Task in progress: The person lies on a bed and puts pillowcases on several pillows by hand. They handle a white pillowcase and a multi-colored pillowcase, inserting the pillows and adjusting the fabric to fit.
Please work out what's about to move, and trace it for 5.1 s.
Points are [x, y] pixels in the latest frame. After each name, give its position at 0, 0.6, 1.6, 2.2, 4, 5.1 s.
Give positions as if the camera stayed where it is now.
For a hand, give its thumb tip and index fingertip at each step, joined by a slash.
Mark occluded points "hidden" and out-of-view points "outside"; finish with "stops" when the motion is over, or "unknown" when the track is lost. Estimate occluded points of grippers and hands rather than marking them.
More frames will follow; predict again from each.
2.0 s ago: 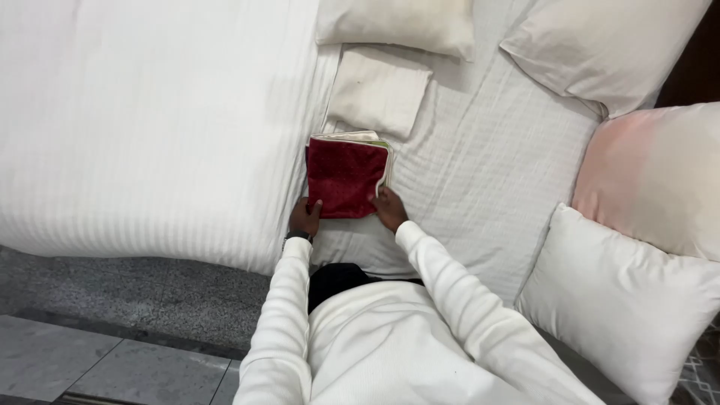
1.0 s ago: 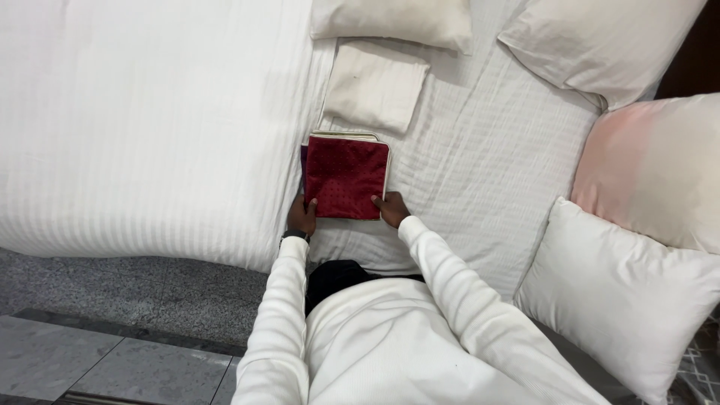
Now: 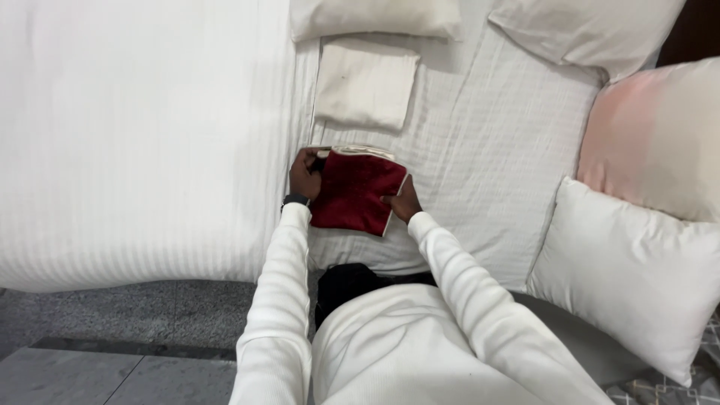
folded red pillowcase: [356, 194] [356, 177] [357, 168] [324, 179] stops
white pillow: [585, 29] [585, 29] [585, 29] [585, 29] outside outside
white striped pillowcase: [585, 32] [585, 32] [585, 32] [585, 32] outside outside
left hand: [316, 171]/[315, 152] [338, 172]/[319, 166] [367, 224]/[370, 189] [413, 227]/[432, 200] [502, 352]/[473, 302] [606, 273]/[592, 246]
right hand: [381, 196]/[393, 172] [375, 174]/[387, 150] [452, 246]/[447, 223] [462, 239]/[462, 228] outside outside

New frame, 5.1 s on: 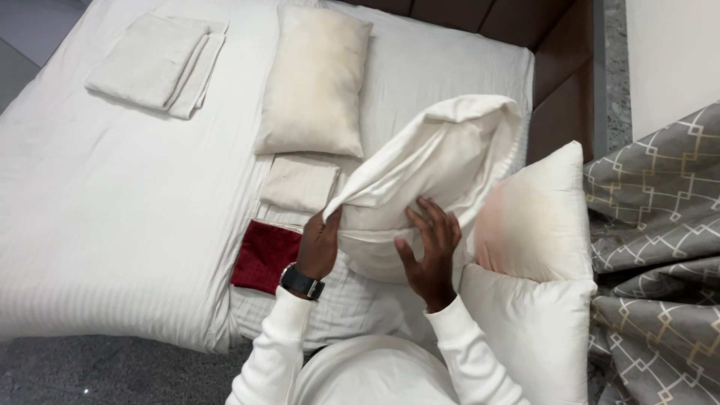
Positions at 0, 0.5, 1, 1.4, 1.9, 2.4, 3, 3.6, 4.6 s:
white pillow: [422, 197] [461, 204] [461, 211] [458, 209] [426, 211] [407, 213] [400, 218] [371, 230] [370, 208]
white striped pillowcase: [422, 180] [459, 189] [460, 200] [457, 199] [433, 201] [406, 217] [396, 219] [382, 206] [367, 240]
left hand: [337, 209]/[347, 212] [360, 224]/[374, 217] [347, 226]/[346, 209] [391, 256]/[383, 226] [391, 248]/[381, 236] [361, 238]/[355, 207] [403, 239]/[370, 189] [423, 244]/[417, 214] [354, 231]/[320, 184]
right hand: [402, 237]/[409, 209] [369, 241]/[372, 222] [365, 267]/[370, 249] [380, 264]/[386, 246] [441, 175]/[451, 153] [451, 160]/[464, 162] [439, 193]/[450, 199] [427, 227]/[440, 205] [414, 233]/[429, 190]

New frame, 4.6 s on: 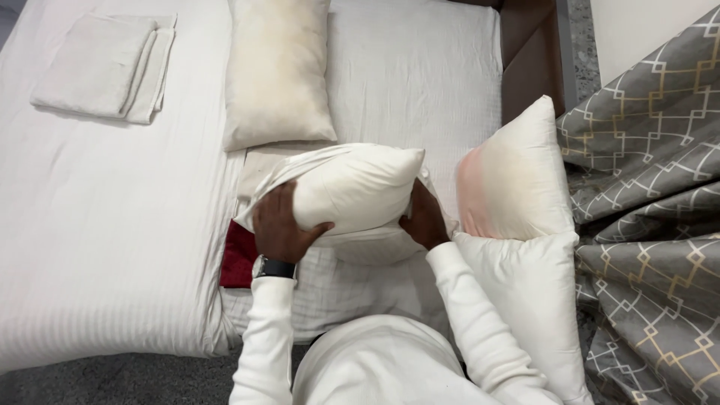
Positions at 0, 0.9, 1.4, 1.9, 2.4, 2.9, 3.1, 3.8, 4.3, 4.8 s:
white pillow: [351, 197] [438, 175] [414, 185] [437, 173] [409, 165] [374, 139] [355, 140] [391, 181] [420, 209] [421, 210]
white striped pillowcase: [349, 231] [381, 173] [369, 167] [368, 175] [372, 237] [390, 210] [382, 215] [384, 203] [416, 234] [419, 231]
left hand: [335, 223]/[293, 180] [358, 229]/[368, 195] [342, 213]/[343, 193] [398, 249]/[389, 201] [353, 201]/[350, 192] [371, 249]/[340, 207] [377, 269]/[334, 229] [375, 248]/[371, 243] [374, 291]/[372, 255] [372, 293]/[374, 258]
right hand: [397, 217]/[407, 172] [363, 236]/[356, 220] [354, 253]/[369, 258] [389, 246]/[396, 225] [376, 239]/[410, 202] [378, 218]/[373, 203] [366, 188]/[362, 178] [378, 238]/[364, 223] [414, 229]/[422, 214] [399, 247]/[406, 237]

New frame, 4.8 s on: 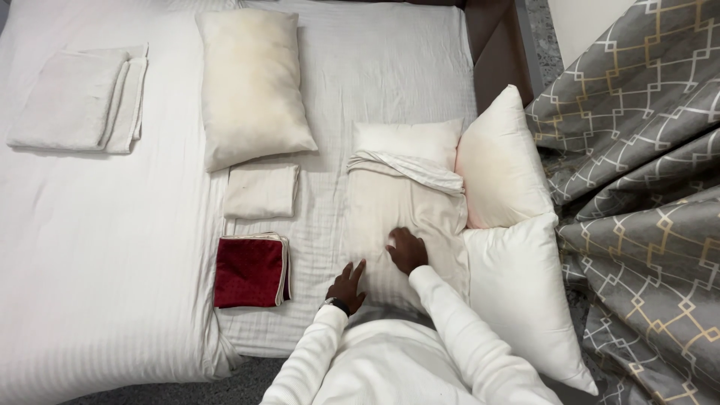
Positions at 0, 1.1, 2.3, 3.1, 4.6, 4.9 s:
white pillow: [405, 206] [399, 211] [405, 211] [364, 179] [298, 203] [299, 205]
white striped pillowcase: [405, 227] [398, 233] [404, 238] [377, 207] [312, 230] [312, 231]
left hand: [366, 295]/[364, 259] [371, 272]/[372, 268] [358, 295]/[356, 282] [390, 271]/[361, 235] [317, 246]/[315, 241] [327, 244]/[323, 243]
right hand: [388, 246]/[393, 235] [391, 258]/[392, 252] [441, 251]/[450, 241] [381, 269]/[382, 268] [365, 243]/[368, 232] [381, 248]/[379, 247]

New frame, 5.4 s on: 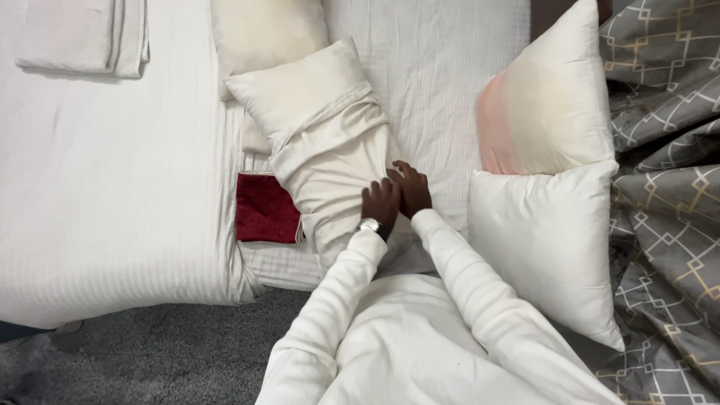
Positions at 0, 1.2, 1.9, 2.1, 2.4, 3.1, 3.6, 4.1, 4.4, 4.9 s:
white pillow: [321, 146] [332, 161] [336, 159] [352, 154] [350, 168] [335, 184] [328, 194] [320, 194] [310, 194] [348, 141]
white striped pillowcase: [338, 174] [353, 193] [352, 181] [366, 169] [366, 193] [354, 209] [356, 223] [348, 220] [339, 217] [360, 183]
left hand: [392, 194]/[389, 182] [369, 270]/[353, 247] [400, 256]/[353, 210] [401, 254]/[360, 205] [347, 209]/[336, 193] [381, 244]/[371, 247] [348, 235]/[316, 213] [357, 249]/[301, 220] [336, 262]/[287, 249] [342, 235]/[304, 209]
right hand: [391, 185]/[389, 170] [418, 218]/[430, 204] [413, 205]/[402, 208] [410, 209]/[409, 218] [371, 276]/[388, 269] [351, 181]/[349, 174] [379, 224]/[374, 213] [397, 203]/[401, 205] [389, 197]/[388, 196] [409, 220]/[410, 217]

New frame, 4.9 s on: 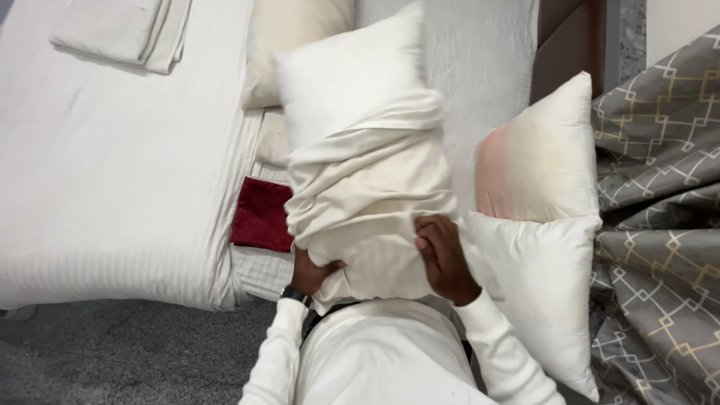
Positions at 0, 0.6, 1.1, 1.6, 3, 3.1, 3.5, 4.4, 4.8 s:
white pillow: [366, 163] [397, 184] [392, 185] [394, 191] [424, 196] [421, 193] [418, 190] [414, 193] [417, 202]
white striped pillowcase: [371, 202] [392, 220] [382, 226] [383, 228] [417, 229] [416, 226] [412, 223] [411, 229] [414, 235]
left hand: [344, 251]/[310, 221] [361, 246]/[357, 220] [351, 263]/[352, 258] [360, 282]/[356, 239] [385, 289]/[386, 286] [379, 268]/[377, 262] [374, 260]/[367, 235] [371, 259]/[368, 231] [362, 256]/[365, 256]
right hand: [417, 239]/[417, 238] [430, 241]/[435, 232] [421, 262]/[424, 255] [417, 280]/[426, 265] [438, 240]/[438, 241] [420, 257]/[419, 258] [403, 227]/[412, 205] [400, 257]/[399, 256] [454, 258]/[476, 251]

